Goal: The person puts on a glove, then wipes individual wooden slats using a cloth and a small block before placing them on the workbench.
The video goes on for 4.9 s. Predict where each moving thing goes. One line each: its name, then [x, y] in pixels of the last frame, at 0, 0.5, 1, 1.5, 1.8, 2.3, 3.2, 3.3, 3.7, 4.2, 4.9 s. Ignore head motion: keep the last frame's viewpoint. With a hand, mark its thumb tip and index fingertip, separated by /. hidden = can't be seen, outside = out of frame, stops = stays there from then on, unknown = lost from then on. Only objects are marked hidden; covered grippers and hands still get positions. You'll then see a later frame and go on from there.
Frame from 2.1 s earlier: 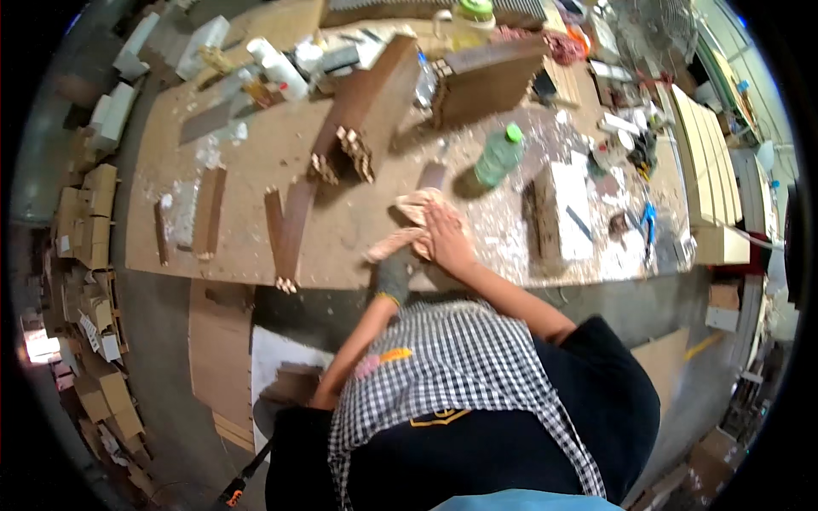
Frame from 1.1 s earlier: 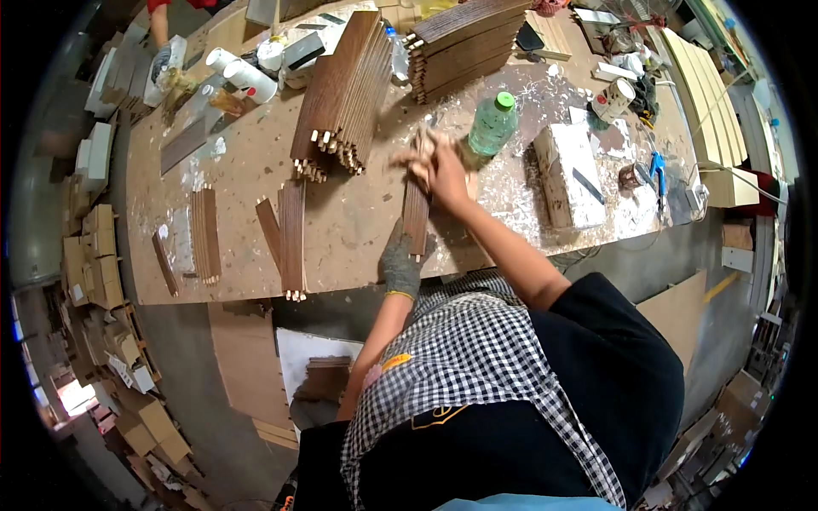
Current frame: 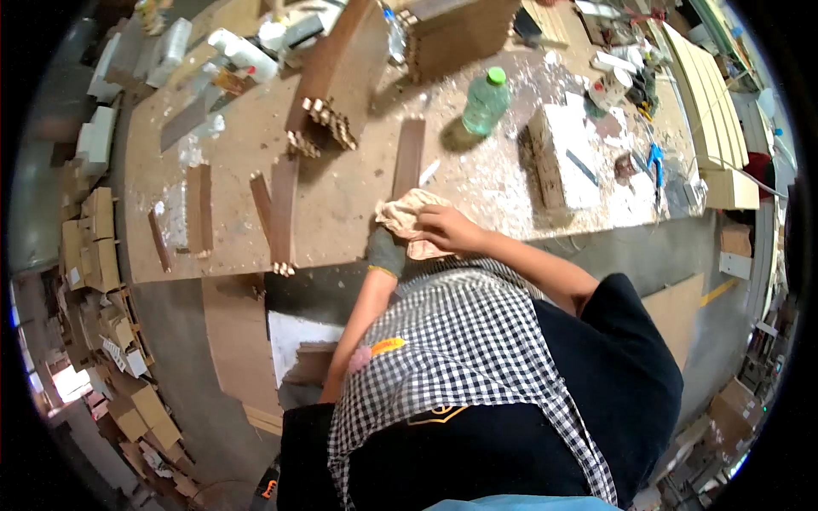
stained beige cloth: [412, 220] [406, 176] [387, 220] [524, 100] [477, 187] [462, 202] [446, 217] [445, 215] [506, 183] [386, 216] [423, 130]
brown wooden slat: [406, 172] [410, 209] [405, 174] [314, 219] [231, 133] [285, 73] [295, 85] stops
brown wooden slat: [282, 211] [282, 211] [282, 211] [282, 211] [282, 211] [282, 210] [281, 209] [265, 231] [348, 254] [394, 173] [399, 194]
left hand: [397, 227]/[401, 210] [400, 229]/[405, 227] [404, 239]/[408, 232] [324, 281]/[307, 250] [262, 184]/[227, 161] [304, 111]/[275, 94] [288, 248]/[272, 247] [289, 263]/[274, 263] [353, 308]/[352, 289] [398, 224]/[398, 203] [384, 226]/[396, 213]
right hand: [411, 236]/[413, 227] [400, 166]/[407, 142] [382, 236]/[376, 221] [538, 99]/[519, 83] [490, 168]/[483, 171] [459, 193]/[474, 155] [431, 199]/[435, 178] [436, 195]/[436, 177] [521, 150]/[496, 140] [387, 230]/[376, 215] [403, 152]/[392, 128]

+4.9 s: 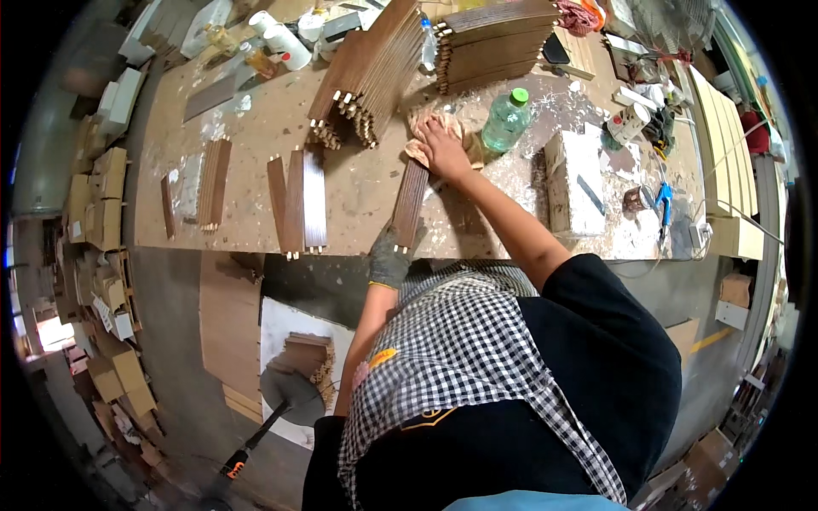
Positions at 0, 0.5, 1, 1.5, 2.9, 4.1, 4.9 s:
stained beige cloth: [441, 141] [411, 217] [418, 116] [468, 136] [453, 188] stops
brown wooden slat: [410, 198] [415, 185] [409, 197] [408, 214] [239, 158] [391, 164] [394, 153]
small white and brown block: hidden hidden hidden hidden hidden [457, 73] [480, 55]
left hand: [392, 227]/[405, 216] [411, 235]/[428, 232] [402, 228]/[412, 229] [342, 272]/[372, 253] [281, 207]/[287, 176] [389, 208]/[392, 204] [393, 203]/[402, 199]
right hand: [420, 159]/[412, 135] [398, 224]/[397, 217] [417, 123]/[420, 123] [499, 119]/[502, 120] [457, 178]/[462, 163] [475, 100]/[474, 68] [480, 86]/[481, 59]

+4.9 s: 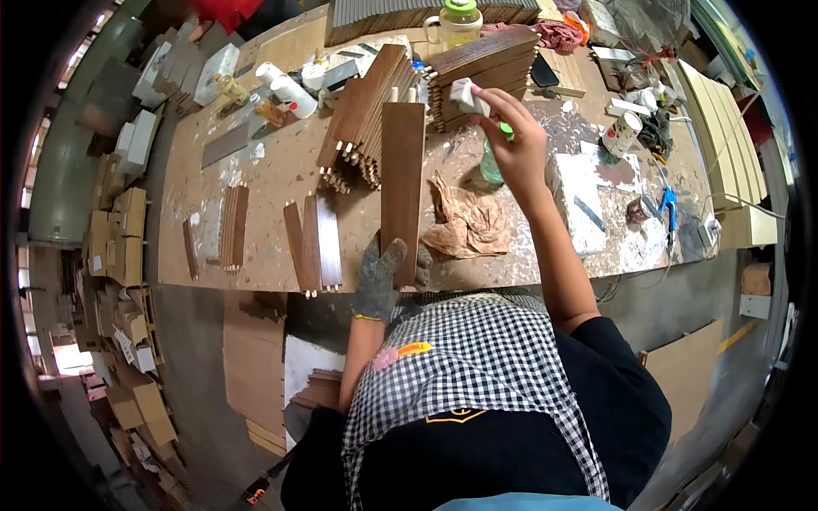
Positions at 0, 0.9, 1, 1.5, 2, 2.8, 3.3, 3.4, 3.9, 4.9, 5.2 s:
brown wooden slat: [401, 192] [358, 173] [356, 172] [290, 146] [328, 111] [319, 118] [347, 119] [345, 123] [341, 123] stops
small white and brown block: [468, 96] [419, 233] [450, 202] [612, 167] [618, 173] stops
left hand: [400, 240]/[410, 235] [364, 190]/[387, 186] [358, 193]/[380, 187] [313, 175]/[297, 162] [343, 154]/[330, 136] [339, 124]/[321, 114] [355, 122]/[362, 113] [360, 118]/[366, 111] [365, 120]/[373, 110] [354, 268]/[318, 248] [347, 281]/[319, 266]
right hand: [474, 123]/[471, 97] [442, 237]/[432, 218] [466, 217]/[463, 196] [609, 170]/[622, 158] [547, 227]/[544, 214] [443, 258]/[439, 223] [443, 242]/[441, 216] [445, 238]/[444, 213] [372, 219]/[372, 204] [442, 257]/[440, 221] [456, 224]/[452, 202]

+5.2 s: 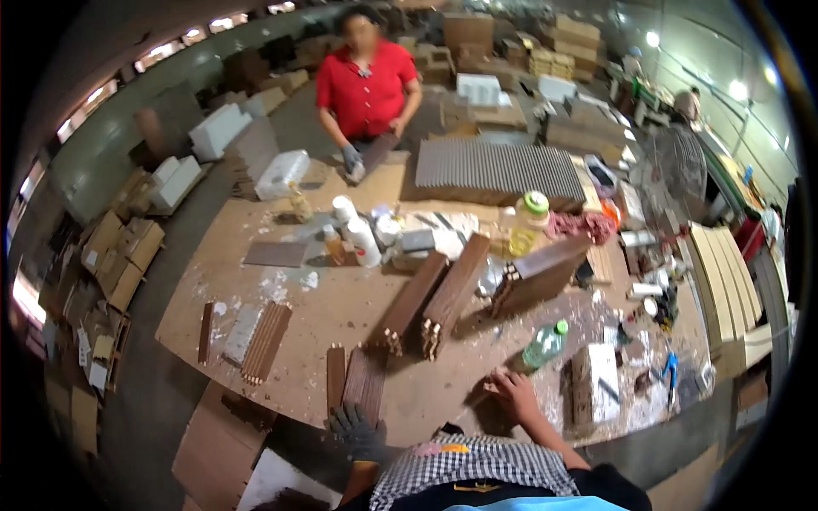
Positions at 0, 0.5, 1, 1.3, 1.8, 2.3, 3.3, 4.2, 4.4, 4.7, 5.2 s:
stained beige cloth: [501, 383] [555, 315] [552, 319] [584, 370] [556, 313] [464, 400] [504, 338] [532, 403] stops
brown wooden slat: [372, 386] [372, 386] [374, 384] [377, 395] [467, 404] [461, 402] [466, 397] stops
green plastic bottle: [544, 345] [538, 341] [537, 345] [565, 331] [539, 338] [551, 332] stops
left hand: [378, 428]/[355, 409] [395, 409]/[373, 394] [380, 407]/[363, 398] [384, 417]/[370, 412] [460, 428]/[450, 412] [447, 424]/[448, 408] [437, 416]/[456, 419] [392, 423]/[395, 440] [390, 414]/[391, 430] [471, 413]/[472, 416] [588, 419]/[585, 419]
right hand: [494, 394]/[496, 376] [548, 321]/[558, 303] [546, 327]/[555, 315] [605, 323]/[596, 316] [554, 319]/[558, 305] [469, 396]/[465, 385] [504, 325]/[503, 322] [628, 348]/[630, 343] [632, 354]/[632, 350] [640, 467]/[629, 455] unknown

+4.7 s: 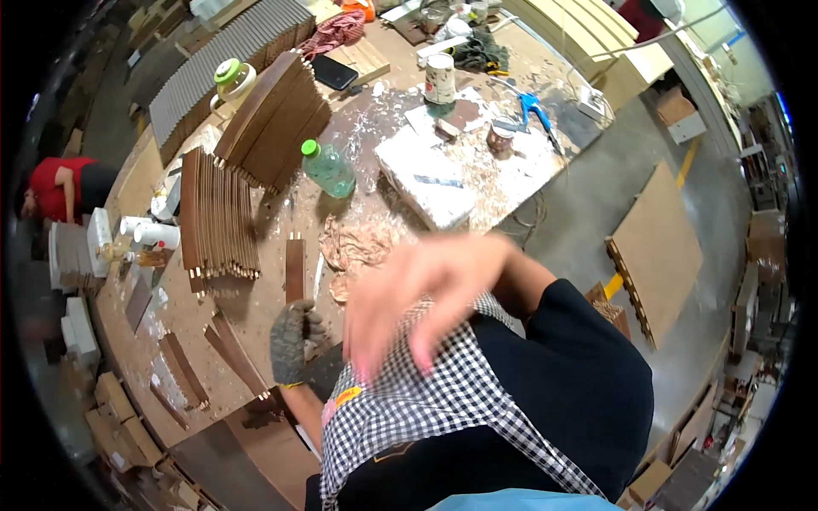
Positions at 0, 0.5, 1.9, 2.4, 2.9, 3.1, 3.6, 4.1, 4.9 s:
small white and brown block: [447, 129] [447, 129] [391, 118] [369, 140] [375, 163] [400, 137] [407, 106] [416, 107] [398, 146]
stained white paper cup: [440, 79] [440, 79] [434, 73] [407, 52] [400, 85] stops
thin flat putty blade: hidden hidden hidden hidden hidden [437, 93] [461, 90] [447, 92] [441, 75]
left hand: [298, 307]/[309, 305] [422, 236]/[426, 234] [393, 118]/[388, 115] [362, 149]/[375, 137] [373, 167]/[377, 162] [397, 144]/[388, 139] [412, 117]/[396, 101] [430, 113]/[408, 101] [414, 151]/[388, 143]
right hand: [431, 343]/[373, 343] [722, 228]/[706, 302] [421, 79]/[426, 54] [396, 66]/[397, 37] [424, 87]/[433, 82] [437, 86]/[438, 84] [470, 87]/[470, 88] [466, 89]/[463, 89] [438, 76]/[439, 70]

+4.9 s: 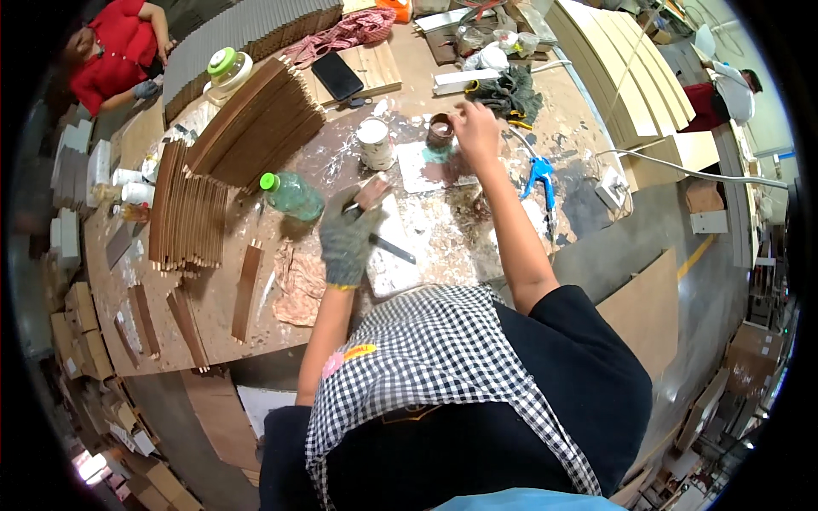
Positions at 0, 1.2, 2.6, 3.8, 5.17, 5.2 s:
small white and brown block: [372, 193] [341, 215] [285, 242] [273, 234] [271, 215] [271, 216]
left hand: [380, 211]/[359, 190] [354, 233]/[336, 214] [253, 318]/[246, 306] [244, 311]/[240, 301] [252, 313]/[240, 302] [252, 313]/[240, 302]
right hand: [450, 117]/[454, 109] [418, 166]/[414, 155] [286, 240]/[291, 224] [279, 243]/[270, 226] [278, 221]/[267, 207] [278, 222]/[266, 207]

